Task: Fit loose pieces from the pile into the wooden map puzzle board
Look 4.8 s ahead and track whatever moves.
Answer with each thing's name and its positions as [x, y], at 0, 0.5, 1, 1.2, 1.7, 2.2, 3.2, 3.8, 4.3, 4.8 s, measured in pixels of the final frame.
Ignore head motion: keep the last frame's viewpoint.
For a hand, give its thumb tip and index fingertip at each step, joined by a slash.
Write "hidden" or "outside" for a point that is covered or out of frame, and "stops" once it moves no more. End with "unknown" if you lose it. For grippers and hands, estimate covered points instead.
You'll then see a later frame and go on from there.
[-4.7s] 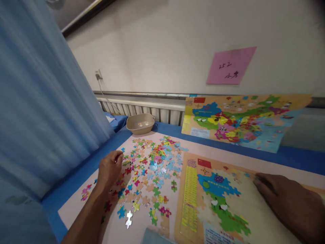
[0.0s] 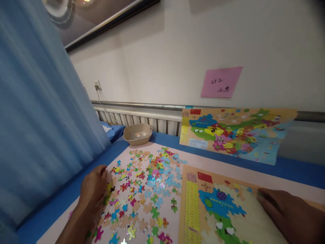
small tan puzzle piece: hidden hidden hidden hidden [180, 157] [232, 176] [257, 180] [238, 182] [239, 183] [241, 183]
left hand: [104, 170]/[107, 168] [112, 168]/[114, 166] [177, 162]/[175, 164] [177, 163]/[175, 164] [181, 161]/[179, 162] [235, 179]/[232, 176] [253, 179]/[255, 180] [231, 180]/[238, 181] [232, 181]/[237, 181] [234, 182]/[239, 183]
right hand: [257, 195]/[254, 192] [263, 195]/[257, 194] [263, 196]/[257, 195] [263, 196]/[258, 195] [265, 196]/[259, 196] [258, 193]/[245, 185] [277, 193]/[264, 183] [262, 197]/[258, 195] stops

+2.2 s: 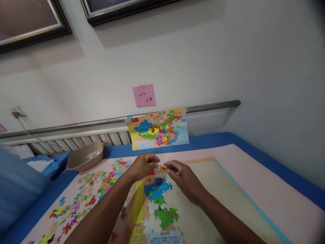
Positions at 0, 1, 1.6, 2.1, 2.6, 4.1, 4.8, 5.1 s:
small tan puzzle piece: [158, 163] [172, 159] [170, 164] [171, 164] [172, 164] hidden [172, 164] [172, 163]
left hand: [159, 165]/[159, 163] [171, 160]/[171, 160] [166, 165]/[170, 164] [167, 165]/[171, 164] [168, 165]/[171, 164] [170, 165]/[172, 169] [171, 160]/[170, 165] [173, 158]/[171, 164]
right hand: [168, 168]/[164, 166] [178, 163]/[174, 160] [180, 168]/[180, 168] [180, 168]/[180, 167] [180, 168]/[180, 167] [180, 169]/[181, 168] [180, 165]/[178, 162] [177, 161]/[178, 159]

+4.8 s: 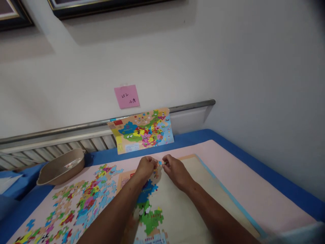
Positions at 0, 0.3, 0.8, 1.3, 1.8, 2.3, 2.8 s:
right hand: [165, 164]/[163, 162] [161, 161]/[163, 159] [159, 158]/[162, 158] unknown

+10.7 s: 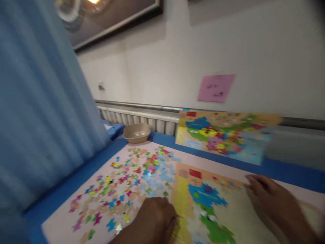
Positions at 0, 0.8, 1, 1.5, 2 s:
left hand: [176, 219]/[172, 225] [173, 216]/[169, 226] [174, 216]/[170, 226] [169, 215]/[168, 220] [173, 215]/[170, 226]
right hand: [250, 178]/[247, 180] [253, 185]/[247, 188] [252, 187]/[246, 189] [244, 186]/[238, 187] [249, 189]/[241, 188]

